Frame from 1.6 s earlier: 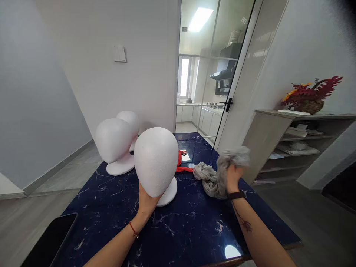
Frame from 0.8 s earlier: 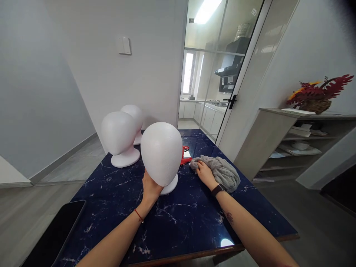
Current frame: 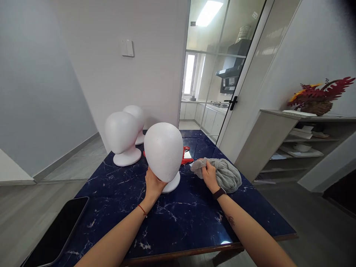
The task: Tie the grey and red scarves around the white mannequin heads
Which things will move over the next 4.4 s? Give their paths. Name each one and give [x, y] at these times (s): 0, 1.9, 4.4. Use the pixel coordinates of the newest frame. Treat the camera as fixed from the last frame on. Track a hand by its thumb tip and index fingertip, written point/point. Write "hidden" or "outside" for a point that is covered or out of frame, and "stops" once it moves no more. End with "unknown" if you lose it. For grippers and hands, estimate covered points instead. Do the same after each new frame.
white mannequin head: [164, 154] [164, 147] [164, 147]
grey scarf: [224, 174] [180, 201] [198, 166]
left hand: [170, 176]/[155, 162] [109, 213]/[114, 196] [147, 176]/[151, 174]
right hand: [202, 162]/[198, 162] [240, 187]/[228, 176] [204, 151]/[204, 150]

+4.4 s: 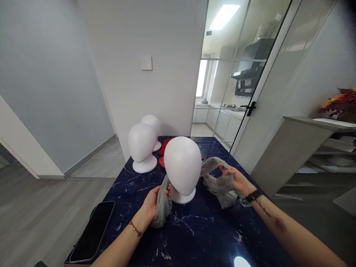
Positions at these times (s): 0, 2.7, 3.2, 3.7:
grey scarf: [217, 182] [178, 177] [176, 181] [202, 205]
left hand: [166, 187]/[170, 185] [176, 200]/[178, 198] unknown
right hand: [222, 166]/[222, 166] [170, 106]/[168, 106] [204, 117]/[198, 120] [220, 150]/[214, 149]

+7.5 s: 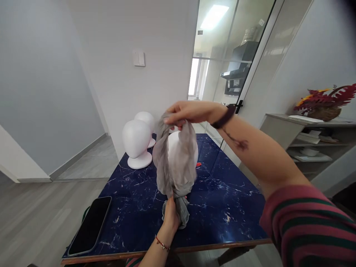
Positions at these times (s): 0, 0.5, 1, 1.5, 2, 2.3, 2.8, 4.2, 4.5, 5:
grey scarf: [167, 167] [177, 190] [182, 190] [180, 207] [180, 198] [182, 204] [181, 201] [181, 200] [181, 197] [180, 196]
left hand: [175, 188]/[182, 191] [181, 193]/[177, 189] [176, 200]/[177, 196] [172, 203]/[178, 205] [189, 217]/[187, 210] [183, 214]/[186, 210] [176, 205]/[174, 198] [178, 196]/[173, 184] [174, 194]/[176, 186] [169, 193]/[167, 179]

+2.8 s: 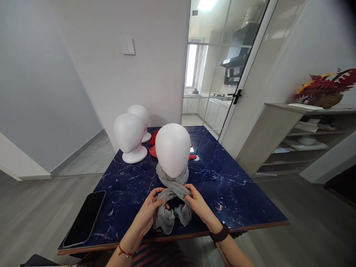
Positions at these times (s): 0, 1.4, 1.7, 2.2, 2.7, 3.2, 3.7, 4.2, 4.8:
grey scarf: [174, 193] [174, 192] [174, 189] [173, 189] [172, 189] [171, 183] [173, 190] [173, 189] [173, 195]
left hand: [167, 198]/[166, 190] [171, 189]/[166, 177] [167, 187]/[168, 179] [162, 185]/[160, 173] [168, 187]/[167, 186] [149, 178]/[148, 182] [171, 188]/[167, 195] [172, 181]/[172, 183] [169, 200]/[167, 190]
right hand: [186, 197]/[182, 190] [184, 185]/[177, 187] [177, 183]/[175, 181] [177, 184]/[176, 179] [176, 183]/[176, 178] [188, 174]/[191, 172] [184, 177]/[182, 177] [176, 189]/[180, 193] [182, 211]/[184, 217]

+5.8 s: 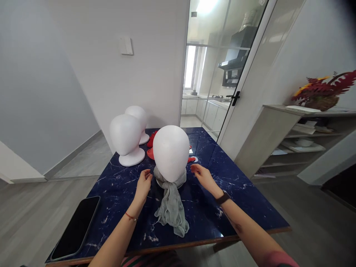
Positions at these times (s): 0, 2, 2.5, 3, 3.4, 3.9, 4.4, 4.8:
white mannequin head: [171, 154] [201, 118] stops
grey scarf: [171, 200] [197, 142] [198, 142] [197, 139] stops
coral red scarf: [150, 154] [150, 154] [150, 154] [150, 154] [150, 154] [150, 154] [180, 159] [186, 156]
right hand: [196, 173]/[190, 168] [196, 130]/[200, 125] [197, 130]/[199, 127] [193, 145]/[190, 143] [183, 170]/[178, 164] [171, 168]/[170, 160] [197, 166]/[198, 166] [184, 170]/[181, 159]

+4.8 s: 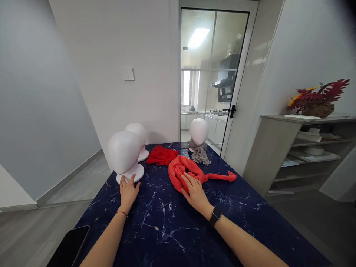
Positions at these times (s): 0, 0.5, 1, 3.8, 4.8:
white mannequin head: [125, 156] [124, 156] hidden [150, 170] [150, 170]
coral red scarf: [186, 171] [185, 178] [189, 176] [174, 202] [166, 219]
left hand: [138, 182]/[133, 175] [136, 170]/[123, 168] unknown
right hand: [186, 189]/[182, 176] [179, 196]/[180, 187] [201, 187]/[196, 181] [208, 180]/[205, 171] [184, 206]/[180, 205]

